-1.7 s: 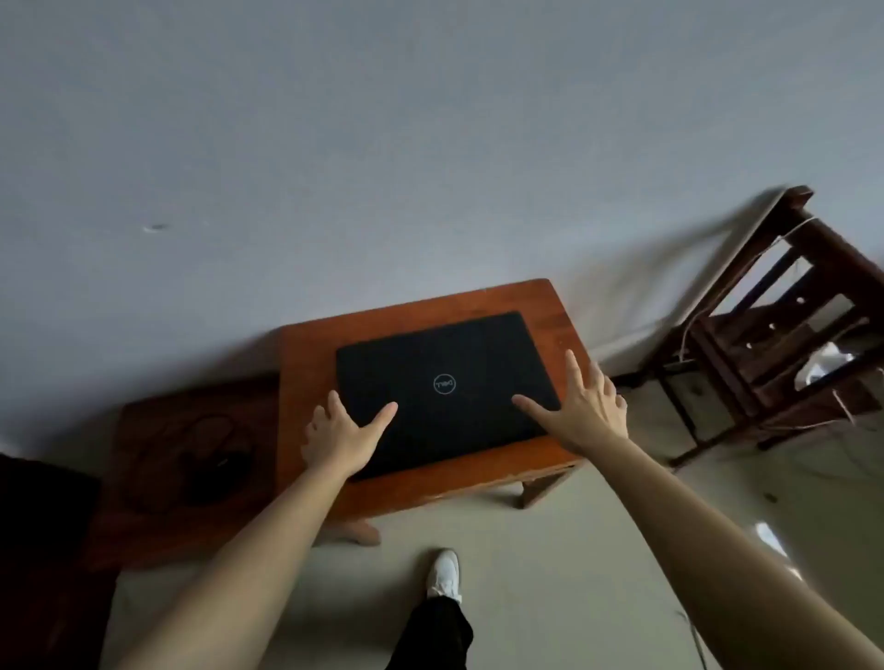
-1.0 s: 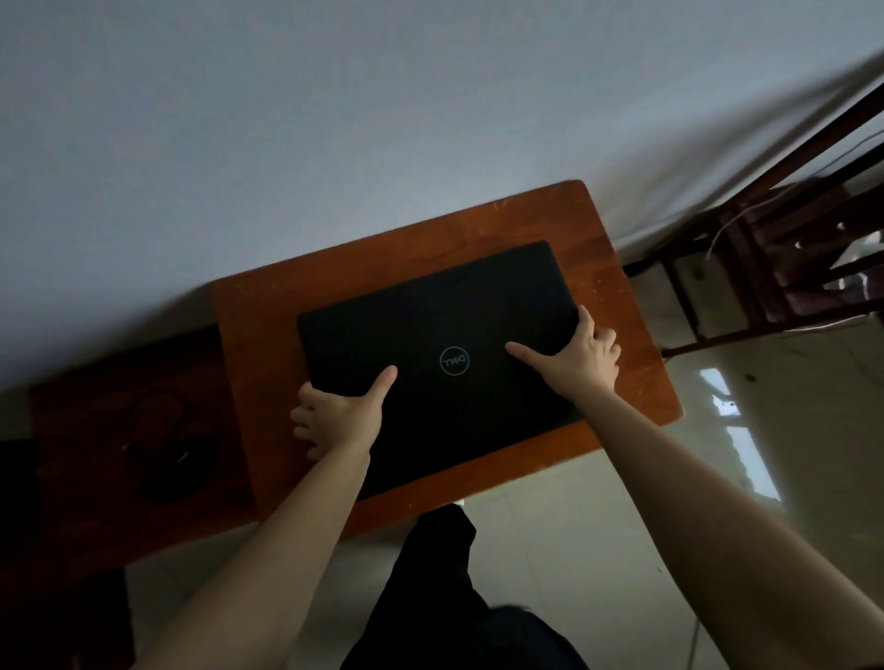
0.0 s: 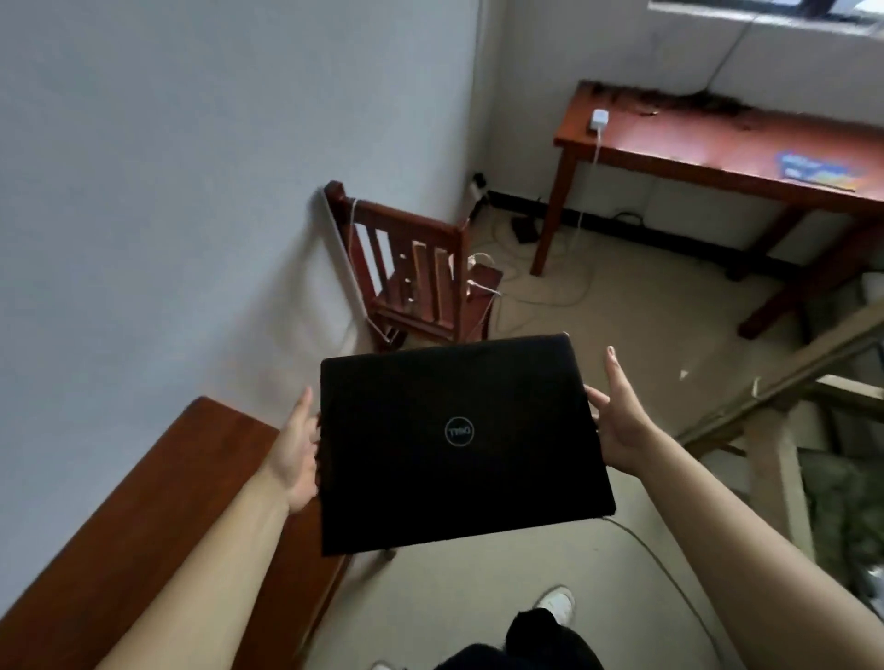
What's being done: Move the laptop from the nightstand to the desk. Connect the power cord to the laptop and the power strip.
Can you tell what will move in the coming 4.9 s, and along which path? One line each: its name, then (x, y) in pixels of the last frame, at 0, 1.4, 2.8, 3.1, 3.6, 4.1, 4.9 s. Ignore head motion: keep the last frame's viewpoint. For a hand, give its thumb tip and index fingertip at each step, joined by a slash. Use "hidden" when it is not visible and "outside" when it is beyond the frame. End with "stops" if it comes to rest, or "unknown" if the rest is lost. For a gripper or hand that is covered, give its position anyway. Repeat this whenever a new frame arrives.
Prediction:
black Dell laptop: (460, 435) (721, 167) (720, 125) (719, 131) stops
left hand: (312, 384)/(350, 404) (661, 116)/(666, 146) (684, 89)/(688, 107) (684, 92)/(677, 118) (686, 101)/(673, 121) (691, 92)/(691, 102) (653, 104)/(646, 102)
right hand: (608, 346)/(561, 383) (843, 134)/(794, 170) (785, 98)/(753, 127) (784, 98)/(754, 134) (783, 110)/(765, 143) (742, 112)/(739, 123) (680, 125)/(689, 119)

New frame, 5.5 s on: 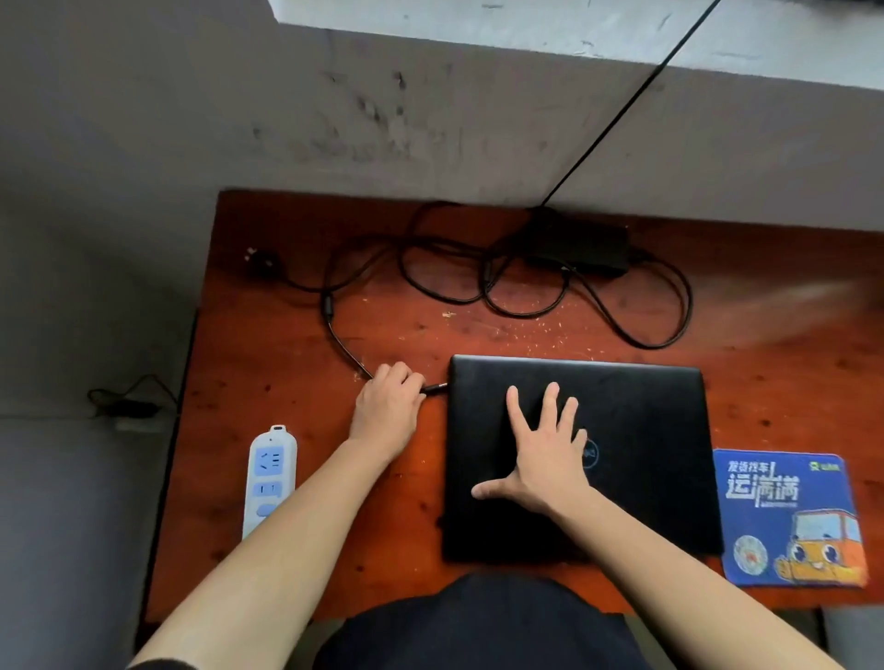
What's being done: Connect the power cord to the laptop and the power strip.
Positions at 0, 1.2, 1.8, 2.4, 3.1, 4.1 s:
black power cord with three-pin plug: (264, 263) (264, 263) (264, 263) (264, 263) (358, 375) (373, 470)
black laptop charging cable: (425, 390) (431, 376) (417, 369) stops
white power strip: (269, 483) (269, 483) (269, 483) (269, 483) (269, 483) (331, 479)
left hand: (421, 392)/(418, 384) (428, 377)/(437, 368) (329, 390)/(295, 347) (326, 388)/(297, 344) (312, 382)/(291, 355) (348, 506)/(307, 484)
right hand: (470, 489)/(518, 384) (470, 489)/(520, 385) (406, 388)/(408, 344) (290, 281)/(293, 230) (377, 390)/(362, 387) (380, 492)/(390, 471)

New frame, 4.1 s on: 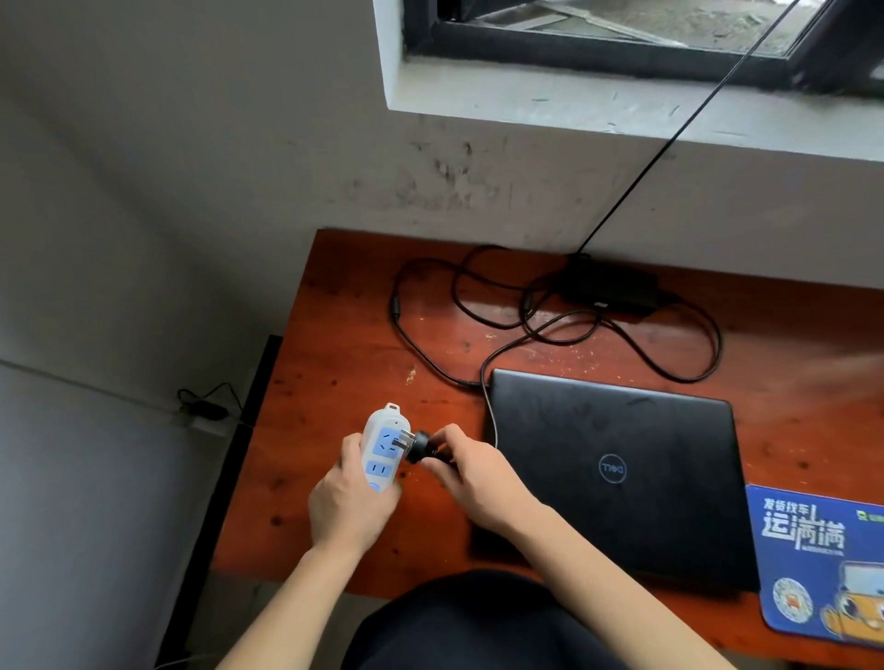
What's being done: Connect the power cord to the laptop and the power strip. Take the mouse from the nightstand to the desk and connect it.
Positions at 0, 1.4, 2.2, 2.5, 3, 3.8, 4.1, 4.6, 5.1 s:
black power cord with three-pin plug: (418, 446) (416, 435) (444, 421) (427, 444) (430, 450) (408, 398) (375, 406) (390, 410) (390, 410)
white power strip: (383, 450) (392, 430) (413, 426) (386, 468) (387, 474) (384, 414) (358, 420) (370, 425) (371, 426)
left hand: (393, 479)/(363, 453) (388, 482)/(370, 447) (446, 455)/(412, 410) (387, 384)/(427, 425) (401, 383)/(442, 387) (405, 441)/(379, 429) (378, 449)/(357, 436) (386, 455)/(347, 426) (363, 554)/(304, 530)
right hand: (424, 459)/(433, 445) (433, 443)/(438, 440) (455, 431)/(476, 431) (440, 459)/(459, 452) (446, 465)/(468, 454) (492, 422)/(489, 378) (530, 474)/(523, 417) (520, 468)/(526, 422) (459, 474)/(446, 418)

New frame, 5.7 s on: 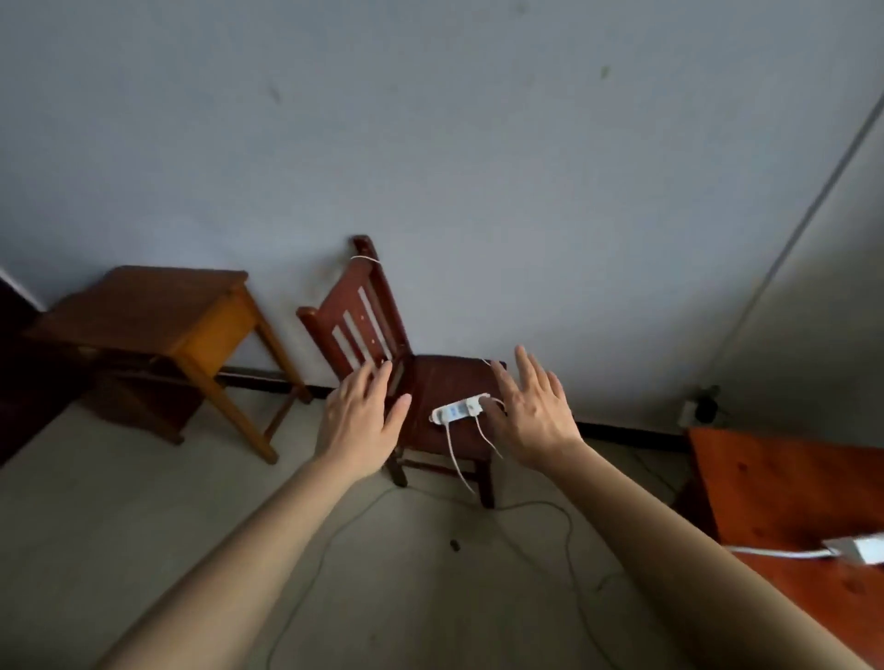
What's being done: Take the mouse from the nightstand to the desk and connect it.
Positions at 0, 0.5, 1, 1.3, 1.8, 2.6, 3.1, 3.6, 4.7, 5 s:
black wired mouse: hidden hidden hidden (61, 332) (61, 332) (61, 332) (61, 332) (58, 333) outside outside
left hand: (404, 396)/(384, 366) (66, 397)/(47, 379) outside outside outside outside (2, 303)/(19, 299) (41, 320)/(60, 313) outside outside
right hand: (484, 395)/(498, 358) (149, 380)/(161, 346) (22, 345)/(32, 324) outside outside (12, 291)/(33, 280) (32, 313)/(54, 309) (50, 335)/(63, 326) outside/(3, 266) outside

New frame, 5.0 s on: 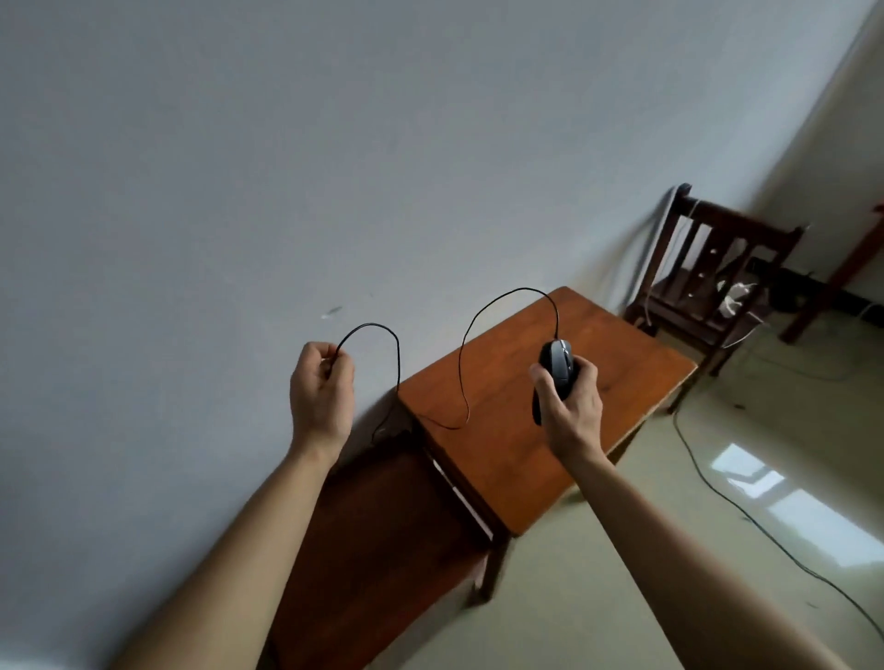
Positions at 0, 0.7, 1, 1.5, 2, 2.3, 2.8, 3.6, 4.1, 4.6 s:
black wired mouse: (555, 376) outside outside outside outside outside outside outside outside outside
left hand: (344, 363)/(344, 366) (860, 331)/(869, 347) outside outside outside outside outside outside outside outside
right hand: (536, 368)/(559, 360) outside outside outside outside outside outside outside outside outside

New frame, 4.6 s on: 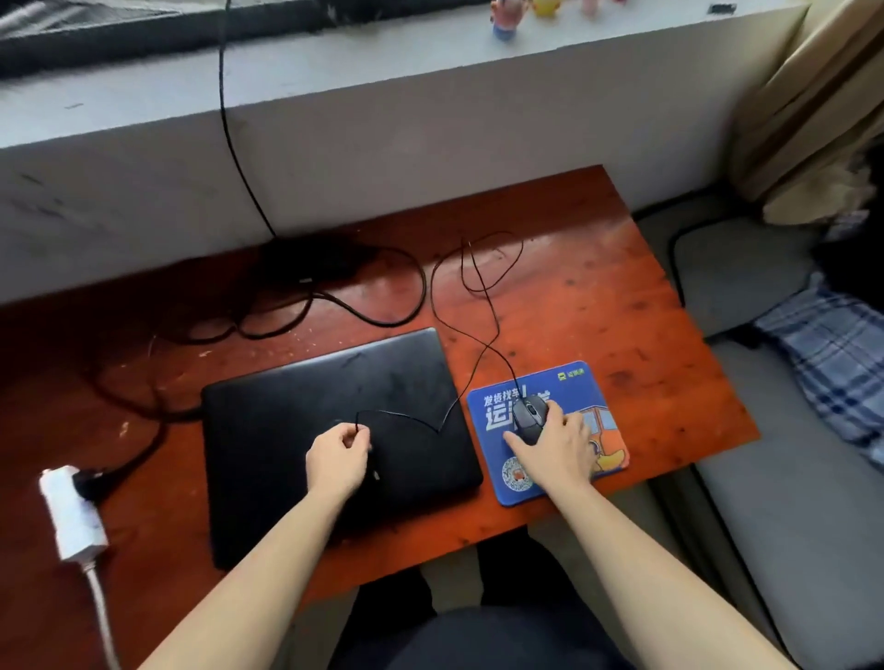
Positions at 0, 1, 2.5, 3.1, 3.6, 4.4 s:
black wired mouse: (532, 420) hidden (496, 435) stops
left hand: (364, 428)/(371, 440) (231, 467)/(227, 479) (175, 464)/(184, 455) (183, 467)/(187, 455) (182, 471)/(191, 460) (182, 477)/(194, 467)
right hand: (507, 432)/(554, 405) (354, 369)/(361, 375) (237, 387)/(252, 361) (247, 422)/(262, 388) stops

